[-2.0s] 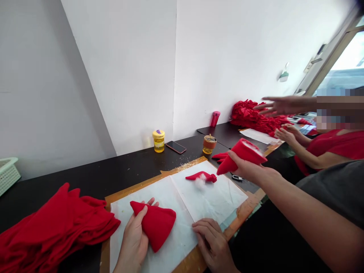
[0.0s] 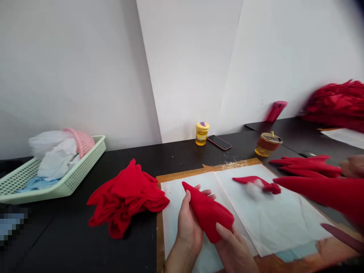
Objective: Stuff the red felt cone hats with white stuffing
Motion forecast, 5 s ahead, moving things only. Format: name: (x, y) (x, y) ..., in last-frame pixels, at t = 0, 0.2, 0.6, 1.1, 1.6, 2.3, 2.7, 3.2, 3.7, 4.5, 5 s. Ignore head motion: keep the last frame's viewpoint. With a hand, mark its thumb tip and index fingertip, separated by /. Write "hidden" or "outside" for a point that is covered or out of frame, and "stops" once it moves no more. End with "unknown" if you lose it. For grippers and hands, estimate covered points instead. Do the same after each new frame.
red felt cone hat: (209, 212) (211, 211) (215, 215) (213, 219) (214, 217) (203, 206) (200, 208) (199, 207) (204, 207) stops
left hand: (190, 189)/(199, 186) (189, 189)/(200, 186) (195, 190)/(201, 187) (188, 188)/(196, 186) (194, 189)/(200, 191) (185, 189)/(188, 179) (189, 188)/(192, 184) (192, 189)/(199, 185) (194, 192)/(200, 187) (188, 190)/(197, 185) (197, 194)/(195, 189)

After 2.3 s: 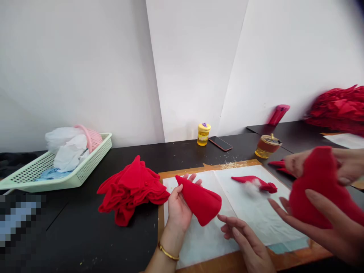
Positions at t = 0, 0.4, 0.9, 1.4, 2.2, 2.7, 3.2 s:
left hand: (184, 184)/(187, 175) (188, 184)/(191, 181) (191, 184)/(198, 182) (193, 187)/(199, 184) (187, 185)/(195, 182) (196, 190)/(194, 185) (186, 187)/(191, 184)
right hand: (234, 226)/(223, 218) (231, 227)/(219, 222) (241, 228)/(228, 224) (259, 201)/(257, 190) (233, 215)/(233, 216) unknown

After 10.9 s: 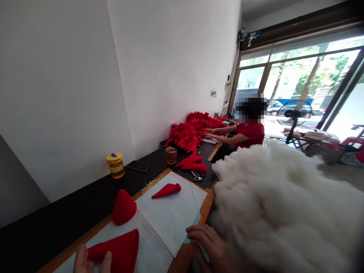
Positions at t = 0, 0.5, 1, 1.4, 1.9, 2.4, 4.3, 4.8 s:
handful of white stuffing: hidden hidden hidden hidden (250, 194) (245, 170) (171, 228) (177, 219)
right hand: (199, 243)/(189, 241) (236, 243)/(228, 233) (275, 261)/(275, 221) (224, 218)/(224, 194) (245, 197)/(243, 189) (239, 172)/(236, 181) (179, 235)/(173, 201) (179, 224)/(172, 212)

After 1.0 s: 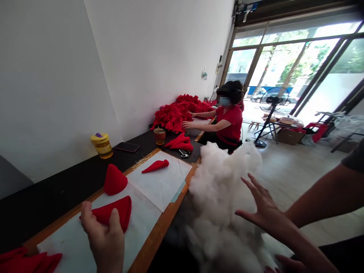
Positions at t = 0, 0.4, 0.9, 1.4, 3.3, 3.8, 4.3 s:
handful of white stuffing: hidden hidden (226, 164) (223, 144) (159, 193) (164, 186) (157, 199)
left hand: (115, 206)/(84, 203) (105, 208)/(72, 209) (94, 213)/(67, 214) (130, 211)/(120, 203) (156, 187)/(154, 185) (137, 214)/(135, 203) (117, 216)/(121, 214)
right hand: (236, 206)/(241, 179) (204, 184)/(206, 166) (222, 167)/(220, 161) (218, 146)/(215, 154) (165, 195)/(160, 172) (166, 189)/(160, 181) unknown

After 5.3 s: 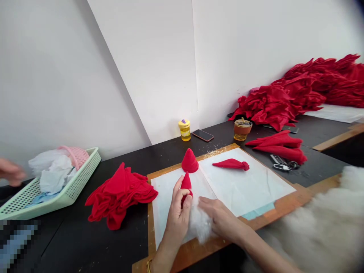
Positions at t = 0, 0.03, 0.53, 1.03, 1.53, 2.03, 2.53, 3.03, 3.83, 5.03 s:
red felt cone hat: (186, 190) (185, 190) (197, 190) (199, 189) (184, 204) (191, 201) (187, 197) (191, 208) (194, 208) (200, 219)
handful of white stuffing: (200, 221) (199, 223) (200, 224) (206, 213) (203, 220) (200, 226) (203, 225) (203, 229) (203, 235) hidden
left hand: (189, 195)/(193, 199) (187, 195)/(191, 198) (191, 207)/(195, 211) (189, 208)/(193, 214) (195, 215)/(192, 225) (193, 197)/(183, 183) (196, 198)/(194, 192) (203, 209)/(202, 206) (200, 210)/(196, 197) (212, 220)/(204, 204)
right hand: (207, 219)/(199, 219) (208, 221)/(197, 219) (205, 222)/(194, 213) (200, 206)/(200, 201) (203, 202)/(193, 198) (190, 200)/(188, 197) (196, 205)/(191, 204) (203, 213)/(194, 218) (210, 233)/(196, 223) (205, 250)/(198, 242)

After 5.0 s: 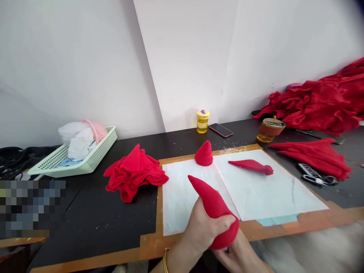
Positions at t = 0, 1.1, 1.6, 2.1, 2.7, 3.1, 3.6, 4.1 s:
red felt cone hat: (215, 212) (216, 221) (208, 218) (195, 212) (202, 200) (192, 194) (203, 197) (202, 194)
handful of white stuffing: hidden (247, 246) (232, 230) (217, 224) (209, 211) (205, 204) hidden hidden
left hand: (230, 217)/(220, 199) (220, 211)/(220, 212) (192, 182)/(198, 196) (175, 179)/(186, 193) (195, 188)/(198, 185) (182, 175)/(190, 180) (209, 192)/(202, 185) (212, 201)/(199, 176)
right hand: (215, 241)/(209, 233) (215, 228)/(224, 261) (211, 219)/(196, 221) (202, 227)/(198, 230) (211, 206)/(196, 227) (214, 214)/(209, 203) (206, 214)/(209, 228) (223, 210)/(220, 190)

